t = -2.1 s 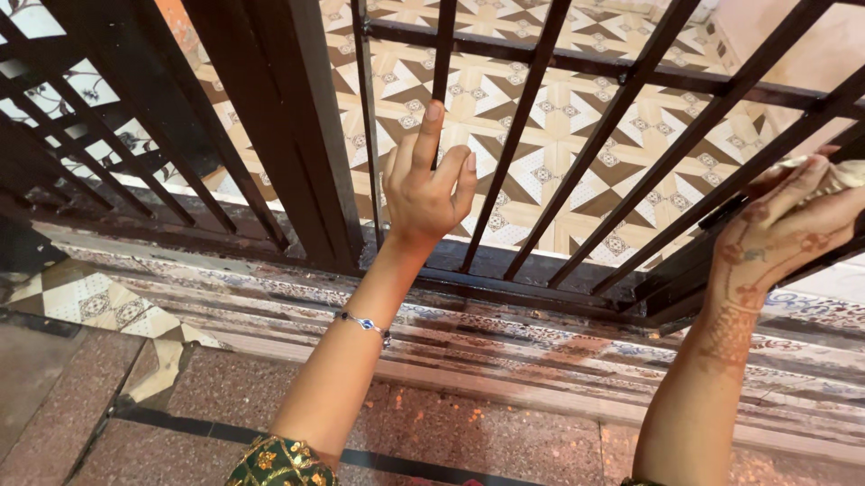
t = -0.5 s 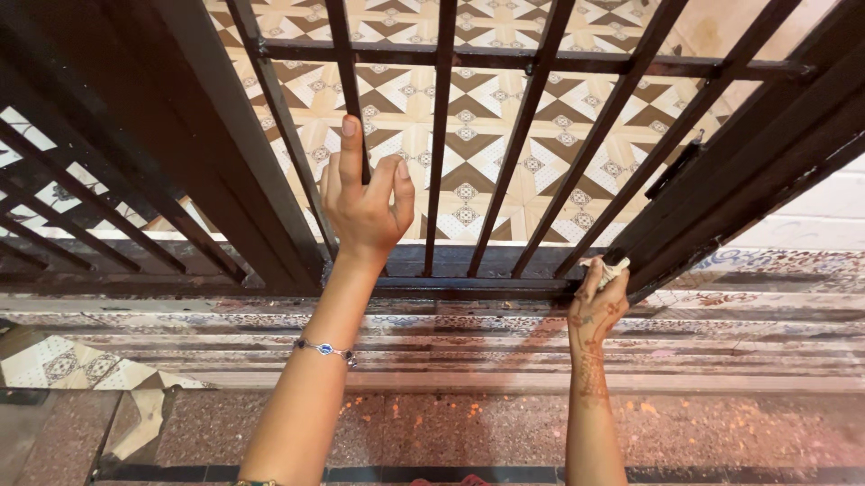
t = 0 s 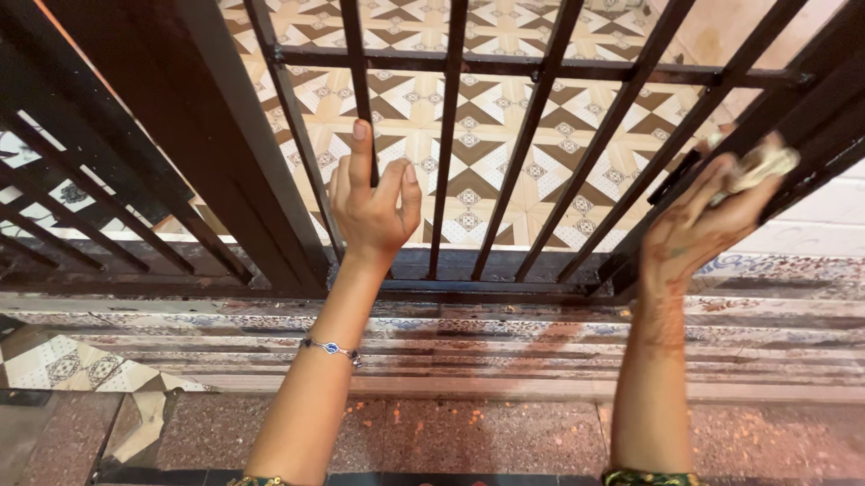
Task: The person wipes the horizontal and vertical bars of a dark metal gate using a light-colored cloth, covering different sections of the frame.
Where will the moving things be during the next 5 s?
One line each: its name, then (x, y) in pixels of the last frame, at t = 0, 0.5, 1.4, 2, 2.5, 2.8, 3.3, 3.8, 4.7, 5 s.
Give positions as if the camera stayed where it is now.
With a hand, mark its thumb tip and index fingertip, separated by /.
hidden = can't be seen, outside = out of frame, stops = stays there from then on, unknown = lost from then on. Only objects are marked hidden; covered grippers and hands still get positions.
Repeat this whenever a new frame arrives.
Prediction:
light-colored cloth: (760, 167) (786, 121) (734, 163) (710, 181) (671, 214) (673, 217) (658, 228) (645, 239) (623, 254) (634, 253)
right hand: (724, 182)/(758, 147) (768, 110)/(747, 103) (723, 138)/(708, 144) (703, 156)/(687, 164) (667, 190)/(652, 200) (663, 193)/(648, 203) (649, 204)/(636, 211) (639, 214)/(625, 225) (619, 233)/(605, 245) (617, 238)/(629, 236)

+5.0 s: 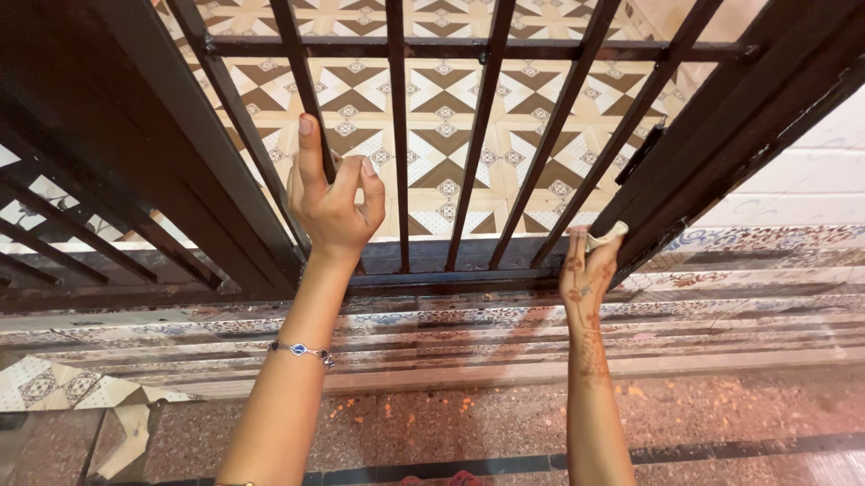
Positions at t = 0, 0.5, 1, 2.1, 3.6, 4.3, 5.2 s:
light-colored cloth: (603, 238) (741, 99) (705, 129) (668, 160) (611, 224) (580, 253) (683, 130)
left hand: (364, 161)/(358, 160) (365, 164)/(361, 166) (364, 165)/(360, 166) (362, 162)/(359, 162) (363, 163)/(359, 165) (360, 163)/(355, 163) (607, 184)/(625, 133)
right hand: (586, 224)/(598, 221) (744, 112)/(722, 92) (690, 102)/(672, 113) (653, 137)/(637, 152) (601, 202)/(590, 213) (571, 239)/(574, 239) (675, 85)/(653, 106)

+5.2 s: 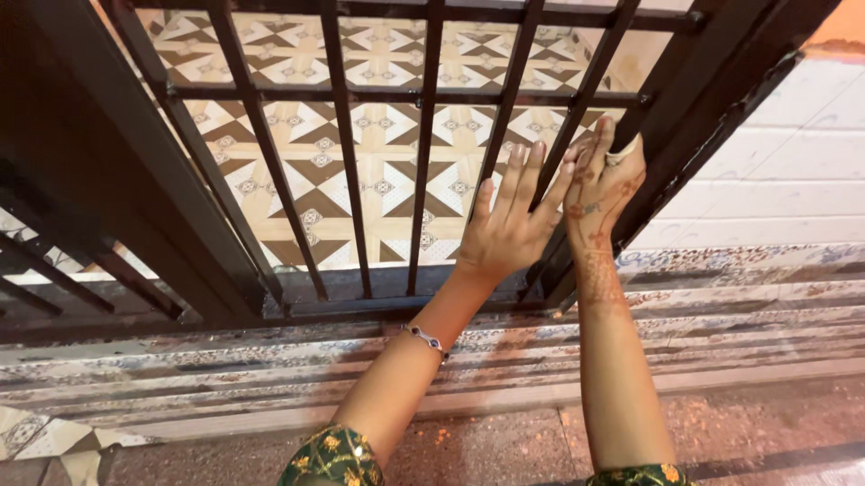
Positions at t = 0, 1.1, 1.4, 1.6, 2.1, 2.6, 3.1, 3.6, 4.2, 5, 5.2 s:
light-colored cloth: (619, 154) (632, 156) (629, 157) (623, 165) (646, 144) (632, 155) (588, 213) (548, 261) (535, 275) (548, 303) (569, 310)
left hand: (554, 204)/(566, 158) (521, 251)/(542, 212) (510, 252)/(543, 219) (477, 237)/(509, 200) (473, 235)/(480, 194) (470, 227)/(477, 190) (472, 221)/(473, 191) (471, 226)/(479, 187) (474, 220)/(479, 186) (463, 210)/(471, 173) (463, 209)/(474, 169)
right hand: (608, 114)/(593, 133) (623, 116)/(608, 139) (618, 117)/(602, 139) (616, 125)/(602, 145) (618, 125)/(635, 121) (624, 118)/(609, 130) (576, 176)/(562, 196) (542, 234)/(528, 251) (531, 280)/(528, 271) (559, 315)/(567, 306) (582, 312)/(600, 299)

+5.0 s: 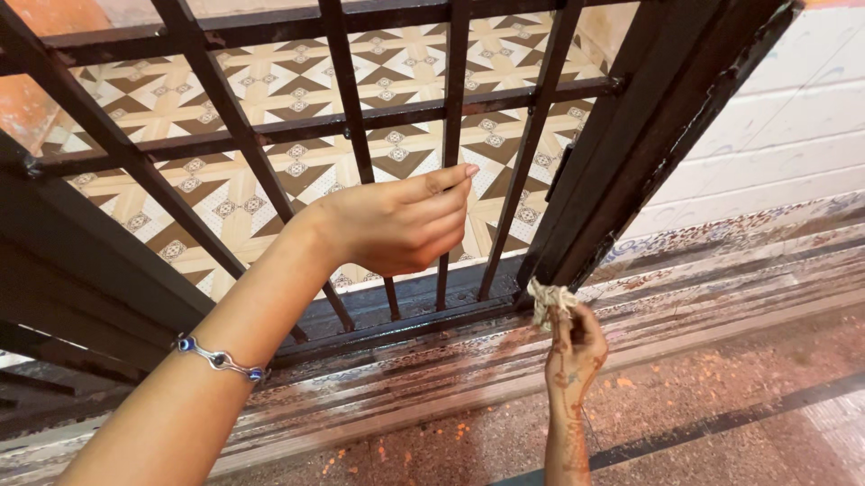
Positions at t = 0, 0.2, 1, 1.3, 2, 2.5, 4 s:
light-colored cloth: (550, 300) (572, 304) (549, 304) (557, 282) (537, 293) (526, 283) (519, 297)
right hand: (563, 310)/(570, 299) (587, 305)/(602, 287) (575, 293)/(570, 278) (551, 291)/(544, 281) (533, 308)/(532, 296) (529, 304)/(522, 277) (528, 303)/(526, 289)

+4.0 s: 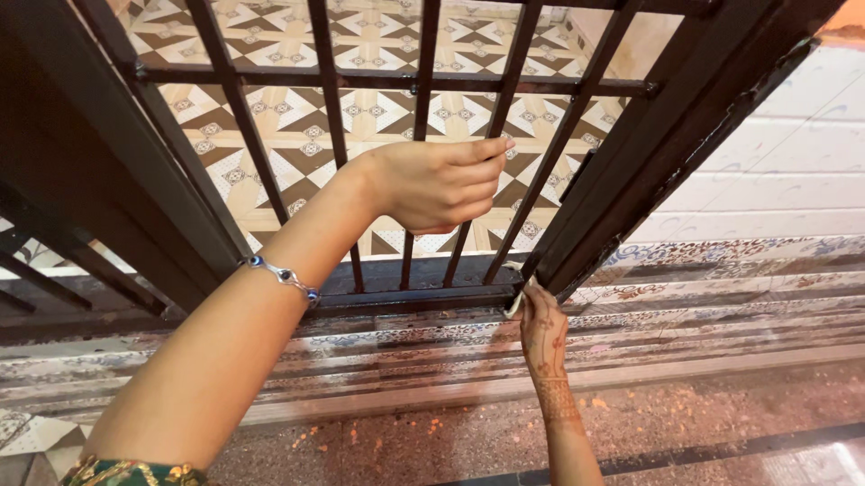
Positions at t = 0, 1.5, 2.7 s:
light-colored cloth: (519, 290) (501, 285) (438, 298)
right hand: (527, 297)/(527, 283) (502, 295)/(499, 282) (447, 303)/(440, 288)

